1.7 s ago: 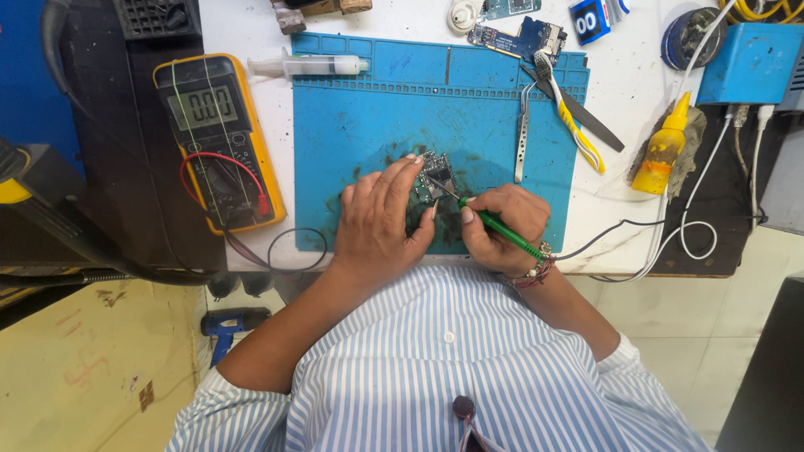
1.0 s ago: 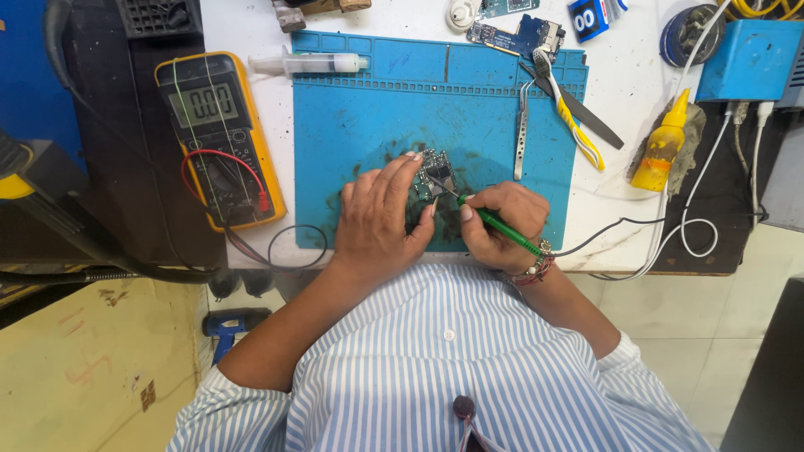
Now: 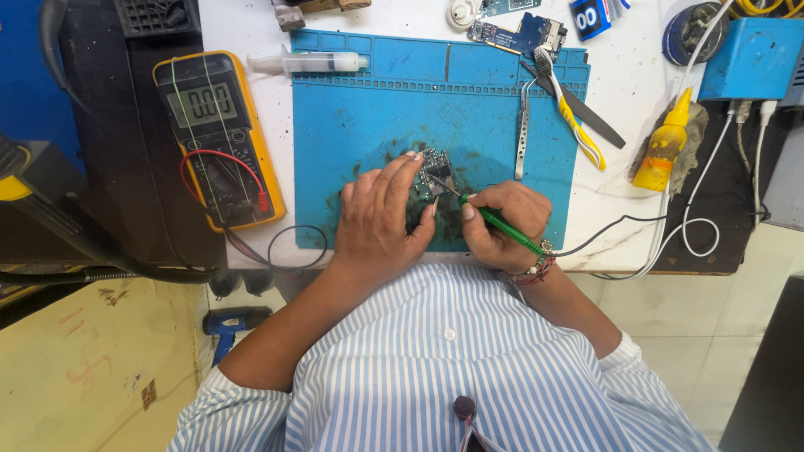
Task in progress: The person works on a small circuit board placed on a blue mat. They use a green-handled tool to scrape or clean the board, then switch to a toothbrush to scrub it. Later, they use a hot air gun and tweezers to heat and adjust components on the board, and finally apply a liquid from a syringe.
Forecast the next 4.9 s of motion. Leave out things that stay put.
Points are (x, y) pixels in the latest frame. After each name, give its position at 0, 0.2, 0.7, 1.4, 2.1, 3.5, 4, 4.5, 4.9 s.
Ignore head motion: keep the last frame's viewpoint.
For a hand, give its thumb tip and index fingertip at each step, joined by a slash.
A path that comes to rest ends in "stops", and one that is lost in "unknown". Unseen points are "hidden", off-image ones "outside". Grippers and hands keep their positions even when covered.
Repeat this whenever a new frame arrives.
green-handled soldering iron: (487, 216) (487, 215) (488, 217) (546, 230) outside outside hidden hidden hidden
yellow and white toothbrush: (567, 112) (567, 112) (567, 112) (567, 112) (567, 112) (479, 190) (469, 202) stops
right hand: (471, 204)/(477, 202) (471, 204)/(477, 202) (471, 203)/(477, 201) (508, 188)/(512, 186) outside (487, 201)/(478, 174) (480, 230)/(456, 195) stops

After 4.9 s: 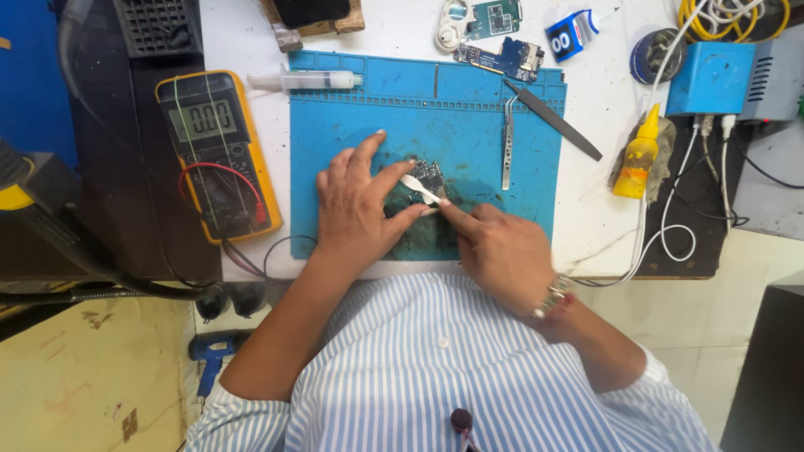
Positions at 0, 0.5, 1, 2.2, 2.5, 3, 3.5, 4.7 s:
small green circuit board: (423, 183) (423, 179) (423, 181) (427, 184) (426, 183) (434, 175) (420, 200) (421, 203)
yellow and white toothbrush: (454, 211) (457, 205) (456, 206) (460, 210) (456, 196) (453, 158) (485, 204) (464, 203)
right hand: (467, 238)/(447, 206) (471, 233)/(450, 202) (469, 231)/(448, 202) (471, 229)/(448, 199) (474, 219)/(447, 193) (459, 170)/(457, 149) (491, 205)/(491, 197) (467, 204)/(499, 203)

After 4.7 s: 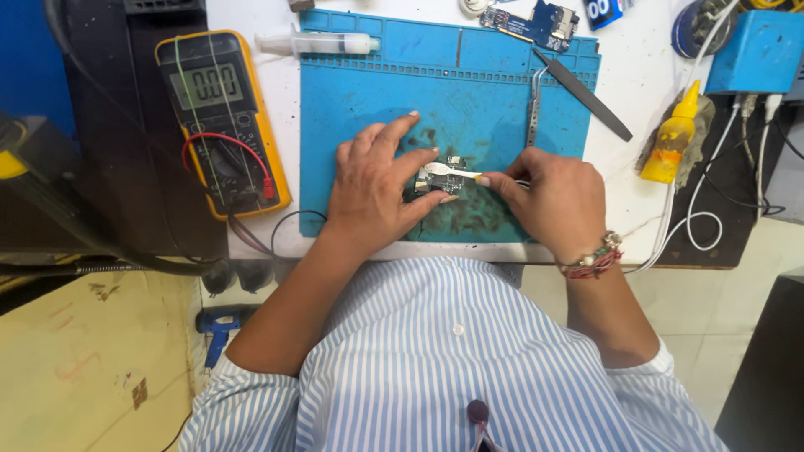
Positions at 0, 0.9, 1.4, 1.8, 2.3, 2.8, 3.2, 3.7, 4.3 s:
yellow and white toothbrush: (485, 180) (494, 175) (484, 178) (493, 177) (493, 178) (492, 181) (536, 127) (485, 64) (485, 64)
metal tweezers: (534, 113) (534, 113) (534, 113) (534, 113) (534, 113) (534, 113) (534, 113) (525, 112) (549, 157)
left hand: (444, 200)/(433, 153) (444, 198)/(433, 149) (445, 197)/(431, 148) (445, 196)/(433, 148) (445, 198)/(433, 147) (444, 200)/(433, 149) (443, 196)/(425, 148) (431, 199)/(420, 143) (440, 204)/(417, 170)
right hand: (489, 181)/(522, 181) (493, 176)/(527, 176) (489, 180)/(520, 180) (487, 179)/(521, 179) (488, 180)/(521, 181) (483, 182)/(516, 185) (535, 129)/(547, 130) (521, 125)/(536, 126) (542, 187)/(538, 146)

